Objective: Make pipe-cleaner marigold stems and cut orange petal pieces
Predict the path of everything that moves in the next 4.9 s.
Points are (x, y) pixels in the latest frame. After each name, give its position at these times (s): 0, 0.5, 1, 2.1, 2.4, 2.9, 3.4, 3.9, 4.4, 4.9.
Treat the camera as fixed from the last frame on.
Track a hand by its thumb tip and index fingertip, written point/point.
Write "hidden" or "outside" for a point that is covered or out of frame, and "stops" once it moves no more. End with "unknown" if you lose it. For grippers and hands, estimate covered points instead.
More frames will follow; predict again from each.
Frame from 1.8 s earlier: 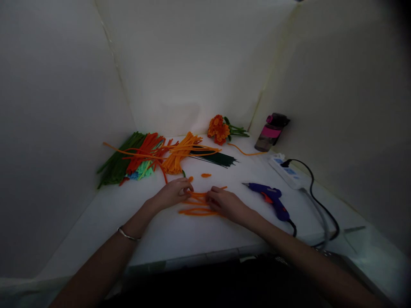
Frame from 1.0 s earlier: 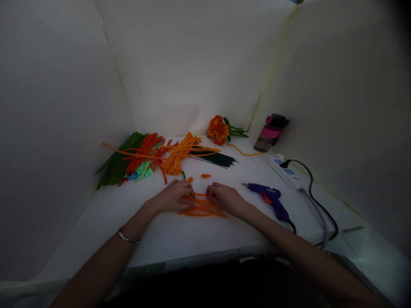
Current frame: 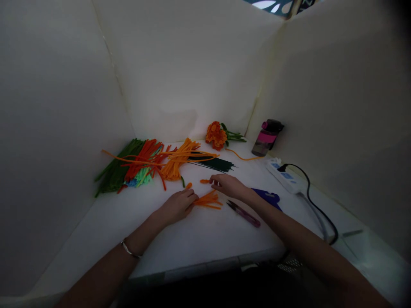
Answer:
pink thread snips: (244, 214) (244, 214) (244, 214) (244, 214) (244, 214) (250, 207) (242, 230) (243, 222) (244, 249) (371, 230)
long orange pipe cleaner: (243, 159) (243, 159) (237, 155) (234, 217) (215, 223) (210, 218) (227, 225) (232, 228) (229, 250) (186, 235)
bunch of short orange pipe-cleaner pieces: (205, 202) (203, 207) (202, 202) (199, 208) stops
left hand: (193, 204)/(199, 202) (197, 213)/(203, 207) (193, 205)/(199, 203) (220, 201)/(228, 204) (218, 208)/(221, 219) (210, 210)/(212, 217) (217, 225)/(222, 221) (219, 224)/(222, 237) (209, 241)/(210, 245) (184, 229)/(191, 229)
right hand: (213, 185)/(210, 184) (199, 190)/(189, 186) (235, 159)/(237, 156) (221, 194)/(218, 190) (232, 200)/(229, 196) (249, 202)/(247, 212) (240, 219)/(235, 240) (246, 214)/(243, 241) (255, 243)/(258, 271) (348, 229)/(362, 254)

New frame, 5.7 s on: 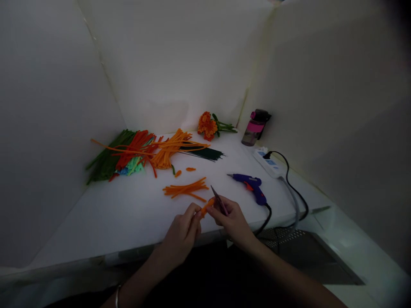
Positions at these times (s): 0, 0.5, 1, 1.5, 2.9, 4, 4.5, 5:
pink thread snips: (220, 202) (220, 217) (220, 215) (221, 217) (219, 202) (219, 214) (222, 223) (222, 231)
long orange pipe cleaner: (204, 210) (195, 200) (202, 205) (203, 217) (202, 212) (204, 211) (205, 224) (207, 230)
left hand: (202, 214)/(203, 222) (190, 205)/(192, 210) (195, 211)/(200, 209) (191, 223)/(201, 222) (195, 215)/(197, 220) (200, 217)/(199, 230) (193, 231)/(201, 240) (193, 231)/(203, 240)
right hand: (206, 208)/(210, 210) (221, 205)/(216, 229) (220, 207)/(219, 230) (223, 210)/(224, 233) (204, 208)/(208, 210) (220, 204)/(221, 229) (227, 212)/(226, 240) (225, 220)/(225, 246)

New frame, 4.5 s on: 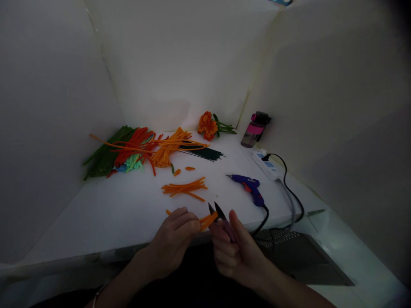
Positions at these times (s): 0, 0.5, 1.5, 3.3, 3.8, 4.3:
pink thread snips: (223, 222) (223, 230) (216, 205) (217, 190) (226, 192) hidden
long orange pipe cleaner: (204, 223) (206, 229) (203, 208) hidden hidden hidden
left hand: (192, 230)/(201, 239) (193, 230)/(202, 239) (191, 214)/(200, 213) unknown
right hand: (227, 212)/(225, 240) (225, 219)/(225, 245) (207, 212)/(205, 202) (213, 194)/(212, 190) (223, 198)/(222, 192) (270, 239)/(242, 220)

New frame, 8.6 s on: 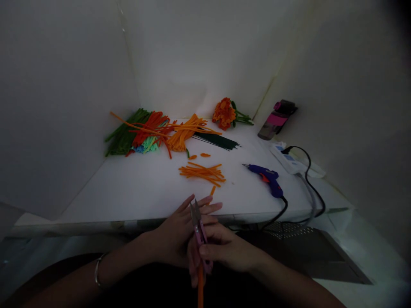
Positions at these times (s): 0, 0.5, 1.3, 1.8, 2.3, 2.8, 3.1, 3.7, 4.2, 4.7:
pink thread snips: (200, 233) (212, 195) (195, 174) (196, 175) (202, 179) (208, 176) (200, 189) (220, 220) (230, 202) (225, 208)
long orange pipe cleaner: (201, 274) (218, 227) (196, 190) (193, 209) (192, 207) (196, 202) (182, 224) (194, 207) (200, 215) (200, 215)
left hand: (205, 269)/(219, 225) (195, 203)/(200, 211) (199, 206)/(206, 211) (197, 208)/(201, 214) (195, 204)/(203, 213) (198, 207)/(203, 218) (193, 201)/(196, 210) (191, 210)/(185, 223) (195, 218)/(191, 230) (195, 219)/(194, 228)
right hand: (200, 253)/(193, 266) (206, 213)/(203, 221) (193, 182)/(196, 188) (196, 179)/(194, 181) (193, 189)/(188, 192) (197, 183)/(194, 191) (190, 192)/(192, 201) (222, 209)/(207, 237) (220, 216)/(206, 212) (204, 216)/(199, 212)

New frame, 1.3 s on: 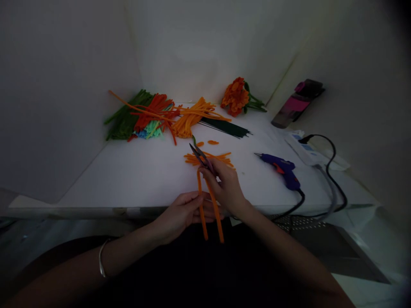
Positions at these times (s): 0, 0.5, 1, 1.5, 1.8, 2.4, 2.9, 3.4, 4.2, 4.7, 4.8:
pink thread snips: (204, 160) (205, 162) (213, 166) (220, 162) (211, 177) (234, 213) (248, 193) (241, 199) (226, 206) (224, 208) (223, 209)
long orange pipe cleaner: (204, 178) (201, 199) (201, 197) (205, 191) (189, 214) (204, 197) (210, 206) (210, 206) (205, 198) (206, 202) (210, 206)
left hand: (208, 195)/(215, 201) (205, 198)/(210, 204) (203, 194)/(212, 203) (206, 197)/(212, 209) (202, 190)/(204, 200) (201, 200)/(193, 215) (205, 209)/(199, 221) (204, 210)/(202, 220) (203, 194)/(204, 208) (206, 199)/(201, 215) (209, 201)/(200, 218)
right hand: (202, 169)/(205, 176) (205, 166)/(203, 168) (201, 176)/(195, 180) (207, 170)/(202, 179) (199, 180)/(200, 190) (237, 201)/(218, 230) (236, 209)/(218, 203) (215, 207)/(208, 202) (227, 194)/(225, 224) (224, 197)/(224, 227) (223, 197)/(224, 227)

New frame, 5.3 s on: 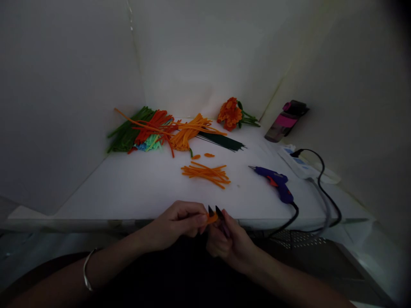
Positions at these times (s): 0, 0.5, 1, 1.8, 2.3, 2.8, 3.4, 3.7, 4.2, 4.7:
pink thread snips: (220, 222) (290, 201) (225, 226) (235, 241) (235, 251) (239, 246) (281, 200) (286, 178) (292, 167) (296, 173)
long orange pipe cleaner: (209, 221) (177, 206) (208, 217) (217, 235) (214, 242) (225, 240) (209, 215) (207, 202) (202, 180) hidden
left hand: (208, 217)/(201, 233) (182, 204)/(175, 221) (207, 211)/(203, 229) (217, 231)/(206, 252) (211, 237)/(198, 258) (226, 238)/(211, 259) (211, 213)/(211, 228) (210, 205)/(208, 211) (211, 184)/(206, 191) (219, 184)/(221, 183)
right hand: (222, 208)/(226, 241) (278, 205)/(276, 233) (223, 214)/(226, 248) (232, 228)/(238, 265) (231, 241)/(239, 279) (235, 229)/(241, 268) (276, 194)/(262, 210) (280, 177)/(269, 176) (289, 166)/(293, 165) (221, 183)/(218, 183)

